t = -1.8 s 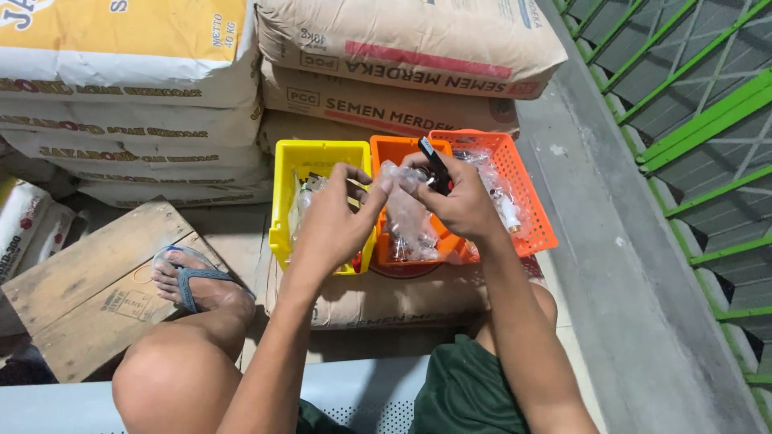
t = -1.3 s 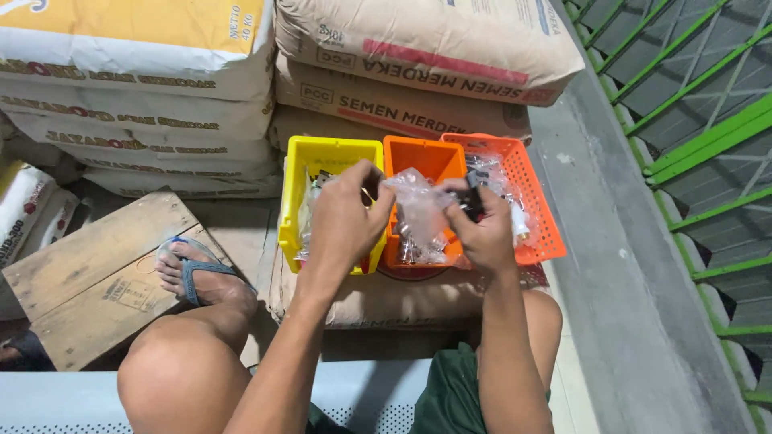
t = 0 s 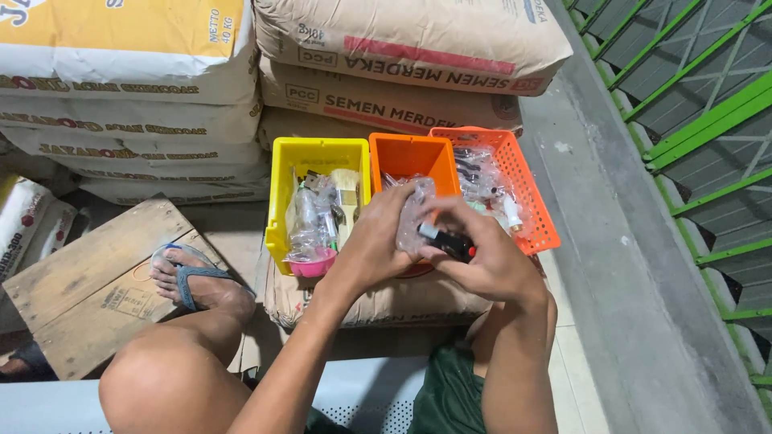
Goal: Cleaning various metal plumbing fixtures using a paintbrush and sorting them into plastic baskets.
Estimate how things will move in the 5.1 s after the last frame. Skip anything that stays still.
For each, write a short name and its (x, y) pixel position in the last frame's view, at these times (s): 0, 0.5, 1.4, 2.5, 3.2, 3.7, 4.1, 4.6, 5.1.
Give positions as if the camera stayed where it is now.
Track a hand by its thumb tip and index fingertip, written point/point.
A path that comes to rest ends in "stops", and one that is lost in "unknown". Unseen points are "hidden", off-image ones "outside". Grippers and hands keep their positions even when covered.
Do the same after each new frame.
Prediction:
metal faucet with black handle: (449, 241) (489, 221) (483, 239) (473, 221) (461, 224) (434, 225) (423, 220) (417, 201) (422, 205)
clear plastic bag: (416, 217) (415, 218) (427, 227) (426, 218) (439, 232) (420, 213) (421, 217) (411, 220) (413, 223)
left hand: (432, 257)/(420, 181) (430, 225)/(409, 165) (413, 232)/(440, 181) (432, 238)/(424, 183) (446, 249)/(445, 191) (427, 243)/(405, 168) (436, 243)/(409, 159) (401, 188)/(406, 183) (405, 191)/(406, 182)
right hand: (426, 250)/(415, 208) (476, 244)/(463, 198) (474, 243)/(480, 229) (456, 223)/(479, 225) (437, 221)/(452, 223) (423, 247)/(417, 209) (432, 214)/(427, 204) (427, 218)/(449, 182) (439, 198)/(446, 191)

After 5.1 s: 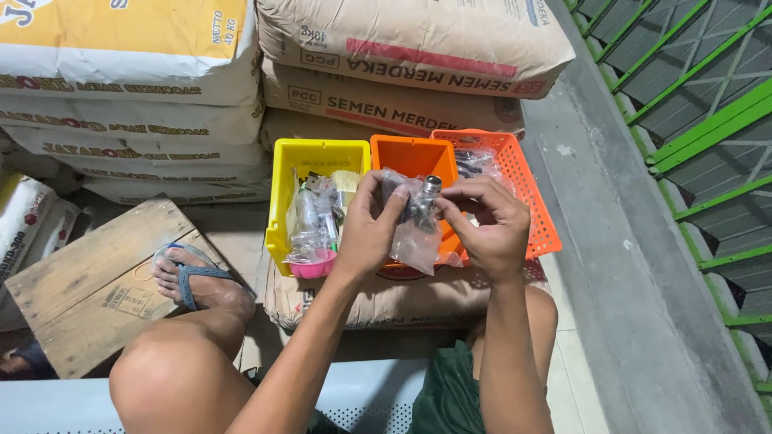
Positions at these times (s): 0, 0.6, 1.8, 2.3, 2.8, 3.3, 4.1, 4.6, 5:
metal faucet with black handle: (421, 205) (417, 215) (406, 217) (398, 211) (402, 210) (410, 209) (425, 205) (405, 209) (414, 214)
clear plastic bag: (413, 223) (414, 220) (408, 219) (397, 214) (400, 210) (408, 207) (419, 205) (403, 208) (412, 217)
left hand: (404, 191)/(405, 183) (403, 184)/(406, 177) (404, 199)/(420, 197) (393, 191)/(409, 186) (397, 194)/(408, 184) (394, 197)/(397, 188) (412, 210)/(420, 204) (412, 214)/(414, 182) (420, 219)/(426, 206)
right hand: (438, 198)/(445, 191) (457, 189)/(456, 191) (442, 197)/(446, 199) (402, 214)/(403, 200) (402, 213)/(407, 206) (418, 205)/(436, 174) (420, 218)/(418, 172) (415, 222)/(413, 176) (422, 218)/(439, 157)

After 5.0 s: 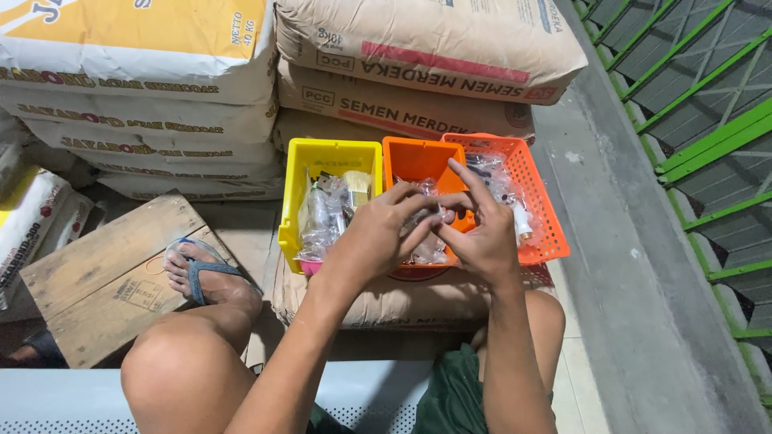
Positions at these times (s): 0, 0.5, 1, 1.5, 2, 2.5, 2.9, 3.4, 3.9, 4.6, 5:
metal faucet with black handle: (428, 215) (415, 214) (430, 214) (445, 219) (516, 195) (489, 191) (489, 187) (495, 193) stops
clear plastic bag: (426, 217) (416, 221) (430, 214) (445, 219) (517, 191) (487, 185) (488, 180) (493, 187) stops
metal faucet with black handle: hidden hidden hidden hidden (424, 216) (424, 216) (424, 216) (410, 214) (438, 199) (411, 178) (406, 177)
clear plastic bag: hidden hidden hidden hidden (425, 212) (425, 212) (425, 212) (413, 203) (431, 198) (408, 176) (411, 172)
left hand: (431, 220)/(437, 208) (429, 214)/(432, 204) (427, 233)/(438, 197) (432, 236)/(429, 191) (416, 202)/(393, 170) (413, 194)/(391, 163) (401, 196)/(384, 167) (399, 200)/(396, 172) (399, 204)/(399, 171) (409, 178)/(407, 182) (378, 168)/(381, 166)
right hand: (432, 220)/(451, 161) (426, 220)/(438, 171) (447, 199)/(450, 194) (458, 214)/(461, 206) (545, 192)/(549, 186) (484, 189)/(489, 177) (484, 196)/(492, 180) (412, 237)/(417, 206) (450, 191)/(452, 186) (429, 195)/(426, 173) (452, 177)/(440, 173)

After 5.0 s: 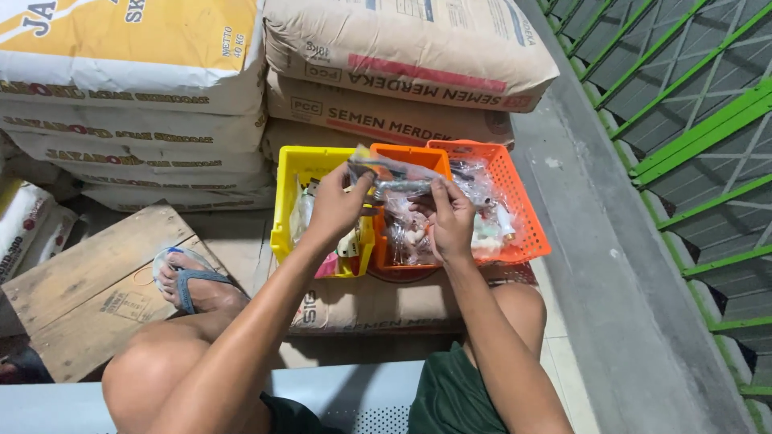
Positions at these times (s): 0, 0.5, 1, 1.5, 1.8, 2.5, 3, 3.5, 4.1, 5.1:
metal faucet with black handle: (396, 181) (406, 205) (415, 211) (395, 208) (394, 221) (396, 208) (395, 211) (406, 209) (394, 207) (387, 181)
clear plastic bag: (401, 176) (405, 207) (412, 214) (395, 202) (392, 219) (396, 198) (397, 196) (405, 197) (393, 187) (387, 164)
left hand: (370, 174)/(372, 172) (408, 211)/(407, 195) (405, 199)/(411, 207) (378, 181)/(388, 189) (389, 184)/(396, 178) (395, 181)/(394, 180) (389, 173)/(387, 174) (394, 205)/(397, 211) (386, 180)/(385, 197) (409, 185)/(401, 190)
right hand: (439, 182)/(428, 178) (425, 194)/(417, 194) (437, 182)/(429, 196) (402, 207)/(409, 190) (407, 207)/(407, 193) (415, 197)/(419, 198) (417, 192)/(415, 205) (432, 189)/(430, 189) (444, 190)/(443, 189) (562, 263)/(572, 230)

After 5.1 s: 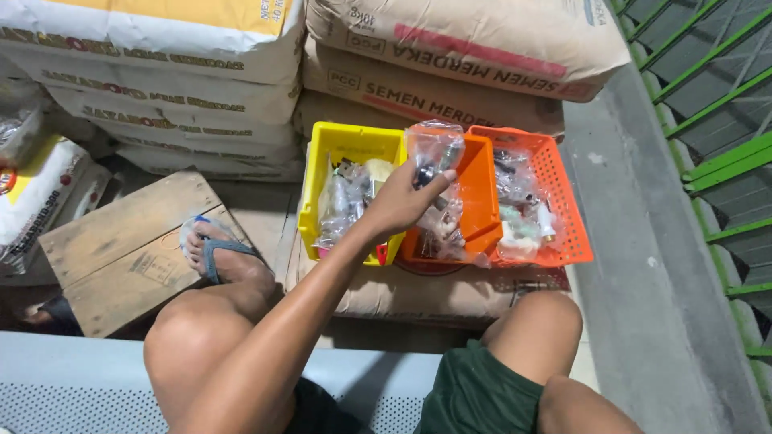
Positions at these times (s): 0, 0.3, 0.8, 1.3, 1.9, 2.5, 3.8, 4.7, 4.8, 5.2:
metal faucet with black handle: (432, 172) (435, 170) (459, 186) (457, 188) (452, 209) (446, 200) (448, 201) (441, 175) (446, 173) (559, 148)
clear plastic bag: (434, 154) (443, 163) (469, 183) (468, 193) (466, 197) (455, 190) (455, 200) (456, 171) (454, 166) (441, 193)
left hand: (449, 176)/(438, 180) (450, 188)/(443, 176) (437, 207)/(458, 191) (431, 204)/(453, 175) (445, 189)/(453, 184) (430, 173)/(431, 174) (437, 185)/(435, 187) (402, 155)/(413, 158) (398, 149)/(408, 149) (414, 177)/(416, 163)
right hand: (617, 280)/(633, 243) (688, 324)/(715, 271) (462, 195)/(467, 170) (486, 175)/(473, 179) (494, 182)/(471, 193) (469, 194)/(468, 195) (457, 209)/(457, 198) (466, 192)/(470, 184) (469, 184)/(468, 175) (600, 167)/(588, 163)

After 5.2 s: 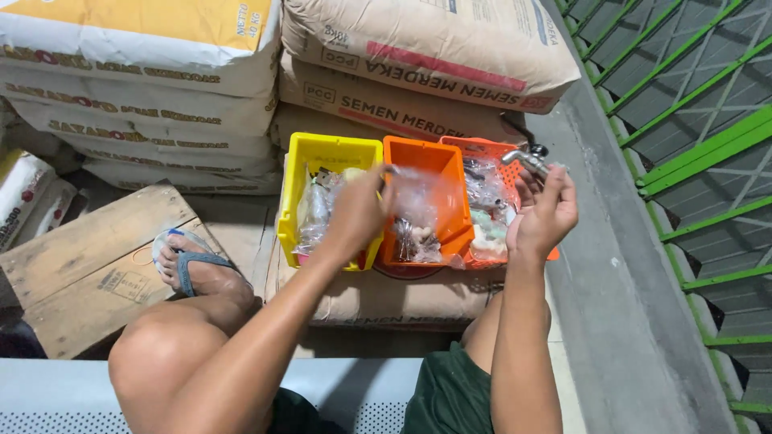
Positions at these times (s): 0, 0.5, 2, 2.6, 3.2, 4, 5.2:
metal faucet with black handle: (525, 154) (463, 163) (454, 223) (433, 205) (453, 195) (458, 185) (440, 177)
clear plastic bag: (416, 197) (419, 223) stops
paintbrush with red-tipped handle: (352, 178) (355, 194) (419, 183) (372, 143) (396, 174) (396, 183) (375, 152)
left hand: (392, 184)/(393, 171) (353, 209)/(339, 192) (394, 159)/(391, 157) (370, 127)/(384, 141) (397, 173)/(399, 169) (399, 186)/(399, 181) (376, 150)/(382, 144)
right hand: (562, 171)/(551, 167) (496, 164)/(489, 159) (461, 180)/(461, 185) (454, 187)/(449, 175) (462, 178)/(470, 172) (455, 177)/(453, 187) (464, 171)/(452, 193)

